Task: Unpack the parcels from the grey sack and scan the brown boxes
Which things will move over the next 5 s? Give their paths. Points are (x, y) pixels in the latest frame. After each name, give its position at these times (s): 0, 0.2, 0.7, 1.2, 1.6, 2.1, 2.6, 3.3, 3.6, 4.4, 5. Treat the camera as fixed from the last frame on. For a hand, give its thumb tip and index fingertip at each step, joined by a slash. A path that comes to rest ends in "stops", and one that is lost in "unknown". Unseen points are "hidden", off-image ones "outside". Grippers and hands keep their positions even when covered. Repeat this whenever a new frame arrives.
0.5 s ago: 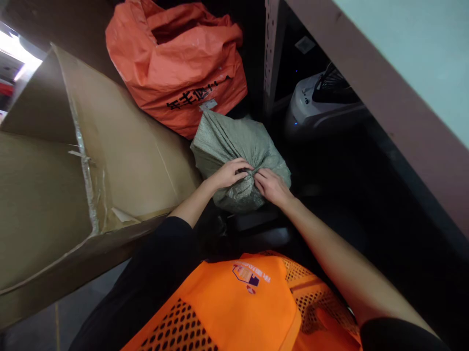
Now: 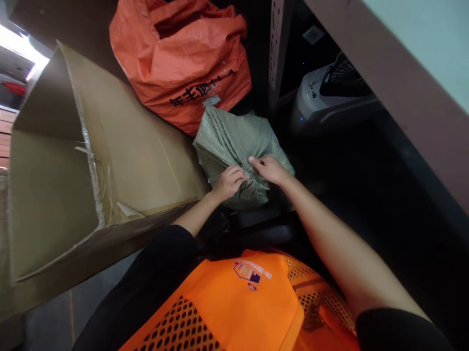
left hand: (247, 177)/(246, 183) (246, 180)/(245, 185) (244, 174)/(238, 189) (246, 176)/(244, 189) (247, 182)/(242, 189) (245, 181)/(242, 190) (249, 182)/(245, 189) (240, 171)/(238, 180) (252, 170)/(244, 175) (244, 174)/(239, 181) (251, 165)/(244, 176)
right hand: (246, 161)/(257, 173) (241, 165)/(252, 174) (247, 166)/(252, 178) (251, 170)/(256, 180) (242, 173)/(247, 178) (241, 166)/(251, 176) (246, 167)/(251, 173) (253, 151)/(258, 158) (250, 158)/(255, 168) stops

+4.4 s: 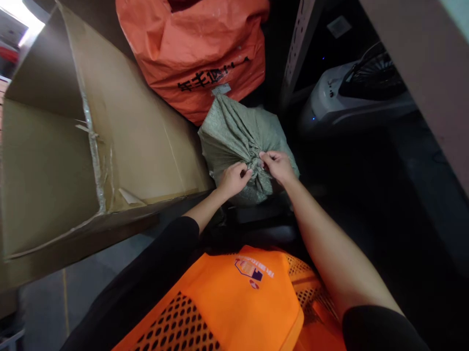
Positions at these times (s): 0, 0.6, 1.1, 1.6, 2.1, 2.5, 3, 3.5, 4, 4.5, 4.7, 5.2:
grey-green woven sack: (245, 148) (245, 149) (244, 147) (244, 147) (248, 149) (244, 146) (247, 150) (251, 151) (255, 155) (257, 154) stops
left hand: (251, 171)/(245, 177) (260, 162)/(250, 172) (253, 173)/(246, 181) (265, 156)/(255, 160) (257, 175)/(250, 184) (255, 170)/(249, 171) (261, 163)/(258, 159) (261, 153)/(253, 156) (256, 165)/(253, 165) (258, 159)/(249, 163) (257, 157)/(249, 161) (244, 139)/(232, 146)
right hand: (258, 153)/(262, 165) (258, 153)/(264, 166) (271, 142)/(275, 156) (265, 143)/(269, 156) (262, 152)/(262, 159) (266, 148)/(272, 159) (270, 145)/(276, 158) (257, 164)/(262, 167) (261, 170)/(269, 178) (269, 166)/(269, 172) (261, 165)/(265, 162) (270, 179)/(272, 186)

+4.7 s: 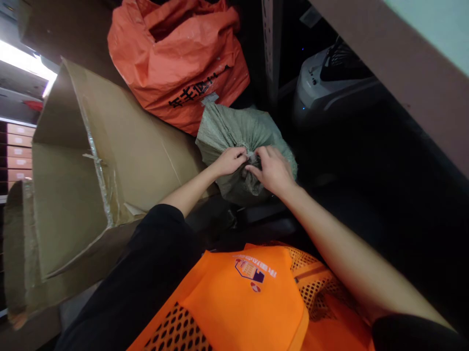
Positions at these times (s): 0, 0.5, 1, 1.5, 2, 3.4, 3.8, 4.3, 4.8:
left hand: (247, 156)/(240, 161) (231, 141)/(222, 150) (258, 166)/(254, 167) (251, 157)/(247, 164) (250, 159)/(248, 157) (246, 138)/(243, 137) (243, 136)/(241, 137) (247, 141)/(241, 147) (252, 143)/(242, 146)
right hand: (251, 163)/(256, 159) (265, 175)/(268, 181) (261, 174)/(269, 178) (251, 161)/(259, 175) (253, 166)/(264, 177) (240, 151)/(249, 152) (258, 154)/(263, 161) (248, 149)/(253, 150) (252, 159)/(259, 152)

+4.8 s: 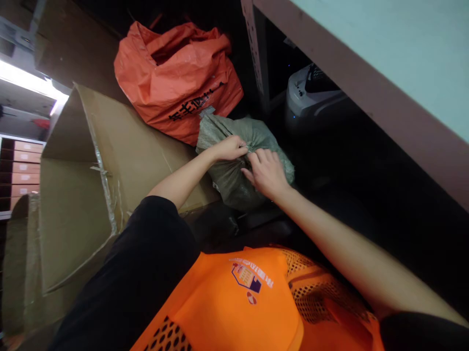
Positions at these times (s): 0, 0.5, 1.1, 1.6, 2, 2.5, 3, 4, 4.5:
left hand: (245, 150)/(237, 153) (239, 149)/(232, 151) (238, 157)/(244, 151) (247, 155)/(249, 150) (240, 176)/(241, 172) (235, 181)/(233, 176) (243, 164)/(244, 165) (249, 165)/(243, 153) (248, 176)/(239, 182)
right hand: (246, 165)/(252, 158) (263, 180)/(265, 184) (290, 151)/(288, 148) (281, 151)/(275, 138) unknown

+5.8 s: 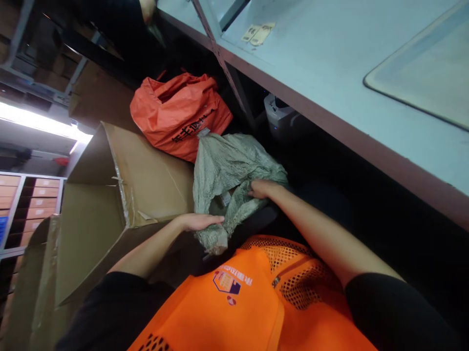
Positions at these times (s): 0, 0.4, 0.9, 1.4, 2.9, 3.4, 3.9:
grey-green woven sack: (234, 182) (237, 179) (238, 172) (240, 157) (241, 174) stops
left hand: (225, 221)/(218, 234) (232, 220)/(231, 220) (252, 169)/(256, 164) (227, 115)/(214, 100) (246, 203)/(242, 196) (267, 215)/(263, 219) (268, 205)/(264, 203)
right hand: (250, 194)/(251, 194) (279, 187)/(287, 180) (257, 179)/(257, 177) unknown

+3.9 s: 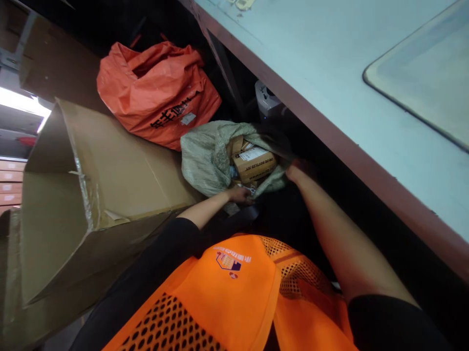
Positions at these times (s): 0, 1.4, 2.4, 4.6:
grey-green woven sack: (227, 162) hidden (224, 166) (221, 214)
brown box with white label: (254, 163) (254, 163) (254, 163) (221, 152)

